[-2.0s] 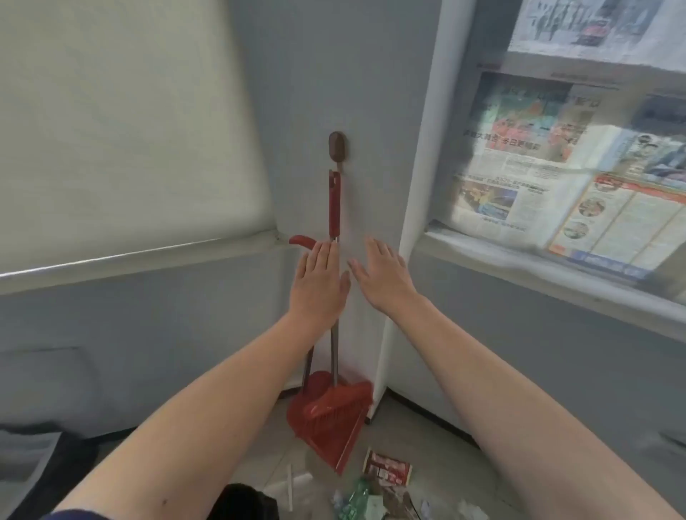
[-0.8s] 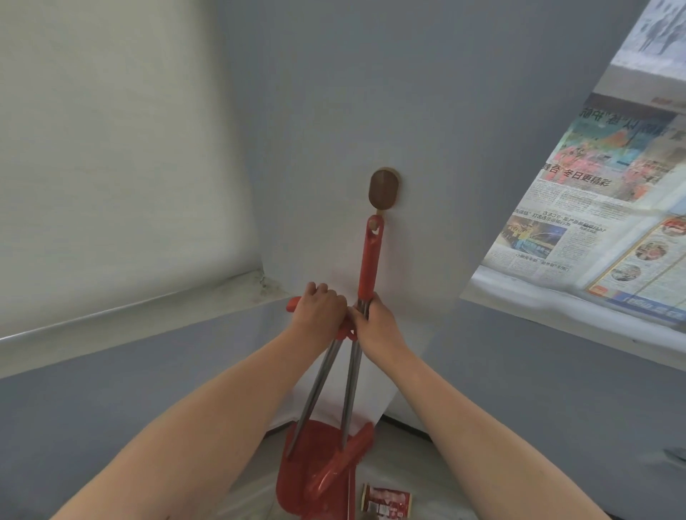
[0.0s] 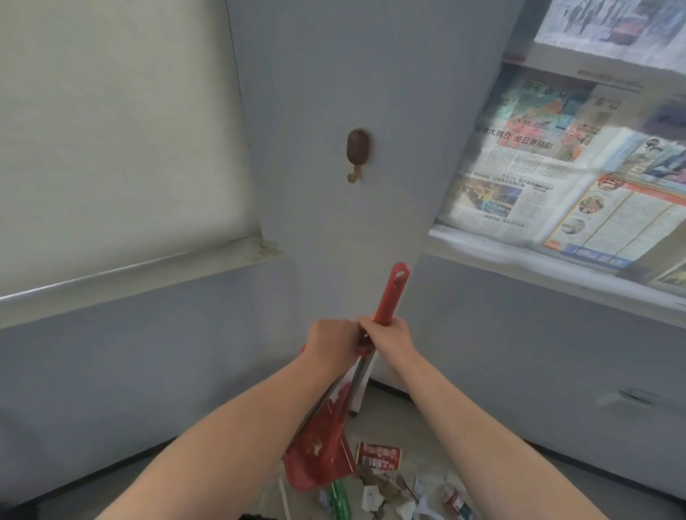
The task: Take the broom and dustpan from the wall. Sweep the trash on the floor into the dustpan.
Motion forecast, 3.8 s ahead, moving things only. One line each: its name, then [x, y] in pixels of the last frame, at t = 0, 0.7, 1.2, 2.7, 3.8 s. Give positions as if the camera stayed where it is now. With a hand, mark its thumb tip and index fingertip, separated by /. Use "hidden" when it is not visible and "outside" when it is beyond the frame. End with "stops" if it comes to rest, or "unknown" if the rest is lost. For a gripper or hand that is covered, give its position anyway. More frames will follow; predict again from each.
red broom: [359, 375] outside outside outside outside
red long-handled dustpan: [313, 450] outside outside hidden outside
left hand: [354, 337]/[349, 338] outside/[431, 480] outside unknown
right hand: [358, 323]/[363, 328] [418, 512]/outside outside unknown

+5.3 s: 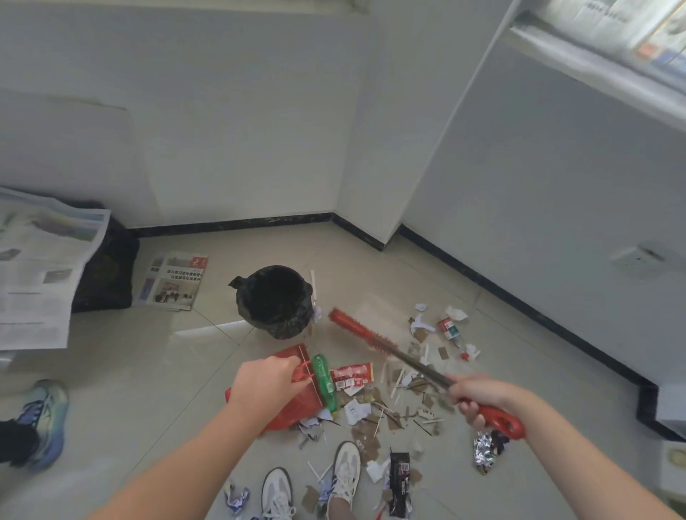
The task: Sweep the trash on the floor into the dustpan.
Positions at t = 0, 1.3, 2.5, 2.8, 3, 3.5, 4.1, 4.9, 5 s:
red broom: [407, 359] [358, 382] [318, 495] [257, 493] [237, 499] outside outside outside outside
red long-handled dustpan: [289, 395] [279, 410] outside outside outside outside outside outside outside
green plastic bottle: [324, 382] [317, 392] [322, 503] [296, 475] [296, 475] [329, 494] [353, 445] stops
red snack wrapper: [352, 376] [365, 404] stops
crumpled orange wrapper: hidden [246, 425] [246, 425] [246, 425] [236, 433] [291, 499] [327, 480] stops
paper and cardboard scraps: [394, 399] [397, 391] [399, 426] [399, 426] [399, 426] [398, 448] [410, 402] stops
left hand: [311, 373]/[287, 374] [266, 381]/[234, 398] outside outside outside outside outside outside outside
right hand: [450, 398]/[432, 379] [399, 424]/[382, 404] outside/[340, 512] outside/[278, 505] outside/[272, 504] outside outside outside outside

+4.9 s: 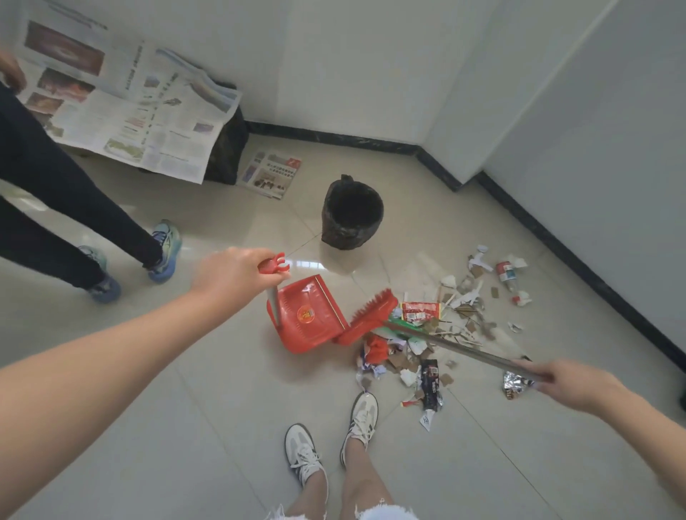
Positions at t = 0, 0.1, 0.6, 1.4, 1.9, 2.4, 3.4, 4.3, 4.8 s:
red broom: [445, 343] [458, 342] [569, 308] [578, 244] [523, 288] [504, 308] [592, 301] [658, 347] [658, 380]
red long-handled dustpan: [305, 314] [313, 306] [439, 279] [533, 222] [502, 179] [508, 180] [570, 226] [595, 224] [616, 262]
red snack wrapper: [420, 311] [420, 311] [420, 311] [420, 311] [421, 307] [394, 315] stops
purple and yellow wrapper: [547, 371] [547, 371] [547, 371] [547, 371] [547, 371] [547, 371] [547, 371] [547, 371] [639, 344]
black snack wrapper: [430, 384] [430, 384] [430, 384] [430, 384] [430, 384] [452, 400] [434, 414] stops
clear bottle with red label: [506, 273] [506, 273] [506, 273] [502, 277] [471, 307] [432, 345] [419, 345] stops
paper and cardboard scraps: [456, 322] [456, 322] [456, 322] [456, 322] [431, 334] [403, 345] [399, 359] stops
left hand: [289, 266]/[274, 265] [300, 257]/[281, 261] [419, 219]/[387, 223] [507, 203]/[499, 201] [489, 156]/[482, 158] [503, 159]/[493, 157] [557, 203]/[549, 204] [593, 207]/[583, 204] [606, 230]/[595, 223]
right hand: [537, 377]/[507, 355] [559, 392]/[533, 362] [612, 373]/[606, 358] [580, 269]/[575, 268] [525, 330]/[519, 320] [503, 358]/[496, 337] [581, 333]/[581, 331] [656, 385]/[643, 378] [655, 413]/[653, 408]

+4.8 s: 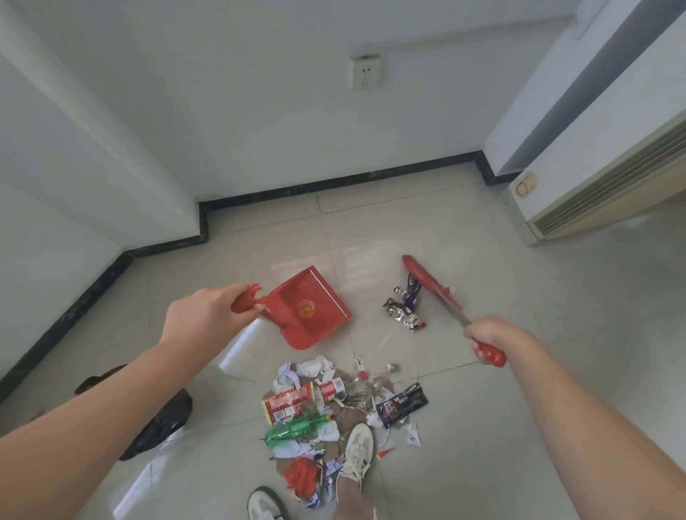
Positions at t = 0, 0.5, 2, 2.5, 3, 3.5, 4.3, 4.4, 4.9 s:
red broom: [450, 307] [389, 425] outside outside outside outside outside outside outside
red long-handled dustpan: [305, 308] [243, 342] outside outside outside outside outside outside outside
green plastic bottle: [296, 429] [296, 429] [296, 429] [296, 429] [274, 467] [233, 519] outside outside outside
red snack wrapper: [289, 403] [289, 403] [289, 403] [289, 403] [252, 425] [230, 447] [251, 421] [248, 419] [234, 440]
silver foil wrapper: [403, 313] [348, 368] outside outside hidden hidden outside outside outside
purple and yellow wrapper: [413, 288] [358, 360] [292, 517] [275, 469] [216, 458] [162, 470] [184, 448] [189, 437] [197, 404]
black snack wrapper: [401, 404] [401, 404] [401, 404] outside hidden hidden outside outside outside
clear bottle with red label: [333, 389] [333, 389] [333, 389] [333, 389] outside outside outside outside outside
paper and cardboard scraps: [334, 415] [334, 415] [334, 415] [322, 440] [288, 485] outside outside outside outside
left hand: [259, 301]/[247, 301] [203, 325]/[190, 330] outside outside outside outside outside outside outside
right hand: [475, 341]/[471, 342] [423, 502]/[413, 494] outside outside outside outside outside outside outside

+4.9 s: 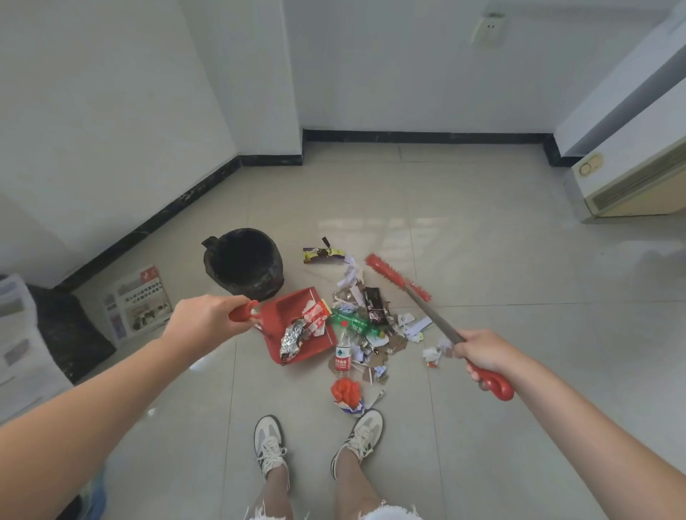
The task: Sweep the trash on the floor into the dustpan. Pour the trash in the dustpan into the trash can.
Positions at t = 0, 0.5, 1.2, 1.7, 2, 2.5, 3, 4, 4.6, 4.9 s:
red broom: [428, 310] [451, 348] [344, 339] [341, 340] [394, 345] [438, 345] [435, 339] [387, 353] [366, 343] [357, 345]
red long-handled dustpan: [296, 326] [276, 326] [274, 312] [273, 314] [293, 320] [301, 344] [291, 352] [220, 297] [240, 263] [235, 259]
green plastic bottle: [352, 322] [352, 322] [310, 326] [297, 338] [323, 338] [345, 350] [343, 331] [214, 246] [203, 254] [170, 267]
red snack wrapper: [315, 315] [301, 324] [283, 316] [285, 321] [307, 326] [310, 329] [300, 306] [232, 272] [243, 273] [223, 281]
silver foil wrapper: [293, 338] [280, 341] [282, 337] [284, 339] [306, 340] [312, 343] [309, 316] [258, 254] [266, 258] [258, 263]
black snack wrapper: [375, 306] [375, 306] [308, 303] [294, 311] [314, 306] [319, 316] [303, 303] hidden hidden hidden
clear bottle with red label: [343, 355] [343, 355] [307, 330] [248, 374] [252, 398] [299, 399] stops
paper and cardboard scraps: [377, 343] [377, 343] [336, 353] [330, 370] [342, 367] stops
left hand: [251, 318]/[242, 315] [245, 317]/[239, 312] [268, 291]/[258, 287] [233, 303]/[227, 301] [234, 321]/[228, 315] [218, 355]/[207, 343] [158, 375]/[134, 394] [8, 428]/[30, 441] [38, 420]/[58, 431] [43, 441]/[57, 457]
right hand: [463, 357]/[447, 348] [470, 372]/[471, 369] [357, 380]/[347, 371] [371, 388]/[357, 372] [429, 393]/[415, 380] [470, 367]/[477, 369] [474, 359]/[476, 359] [434, 372]/[431, 374] [413, 360]/[404, 359] [404, 356]/[394, 351]

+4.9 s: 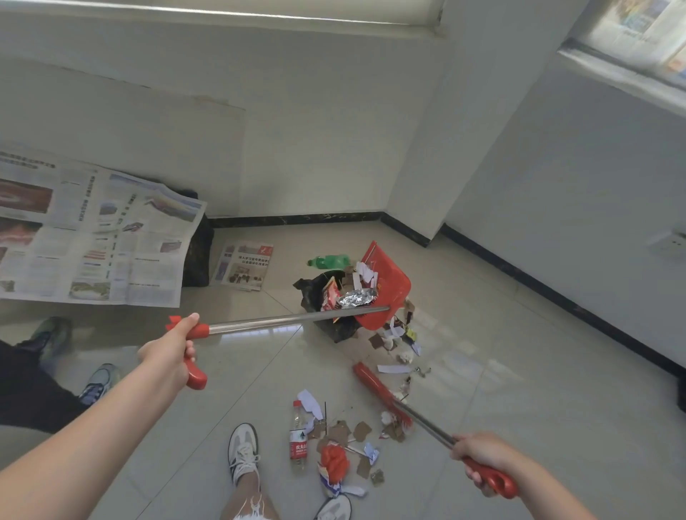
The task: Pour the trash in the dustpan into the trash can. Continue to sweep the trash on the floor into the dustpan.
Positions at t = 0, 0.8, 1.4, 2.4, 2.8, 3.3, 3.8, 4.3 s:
red broom: [420, 420] [412, 413] [414, 414] [536, 324] [450, 230] [382, 179] [389, 176] [380, 182]
red long-handled dustpan: [377, 287] [353, 288] [369, 269] [438, 251] [348, 149] [299, 154] [313, 176] [304, 148]
green plastic bottle: [331, 263] [333, 228] [333, 228] [333, 228] [333, 228] [333, 228] [347, 158] [359, 177]
red snack wrapper: [331, 294] hidden hidden [342, 308] stops
silver foil wrapper: [356, 298] [330, 306] hidden [331, 306] stops
left hand: [198, 314]/[194, 330] [189, 401]/[189, 412] [180, 404]/[178, 415] [374, 177]/[344, 201] [305, 111]/[281, 123] [263, 135]/[240, 139] [269, 161]/[249, 165] [254, 119]/[231, 129]
right hand: [459, 463]/[450, 452] [449, 453]/[443, 439] [454, 452]/[446, 436] [575, 372]/[566, 351] [477, 257]/[475, 247] [400, 193]/[399, 188] [423, 183]/[414, 189] [431, 179]/[411, 184]

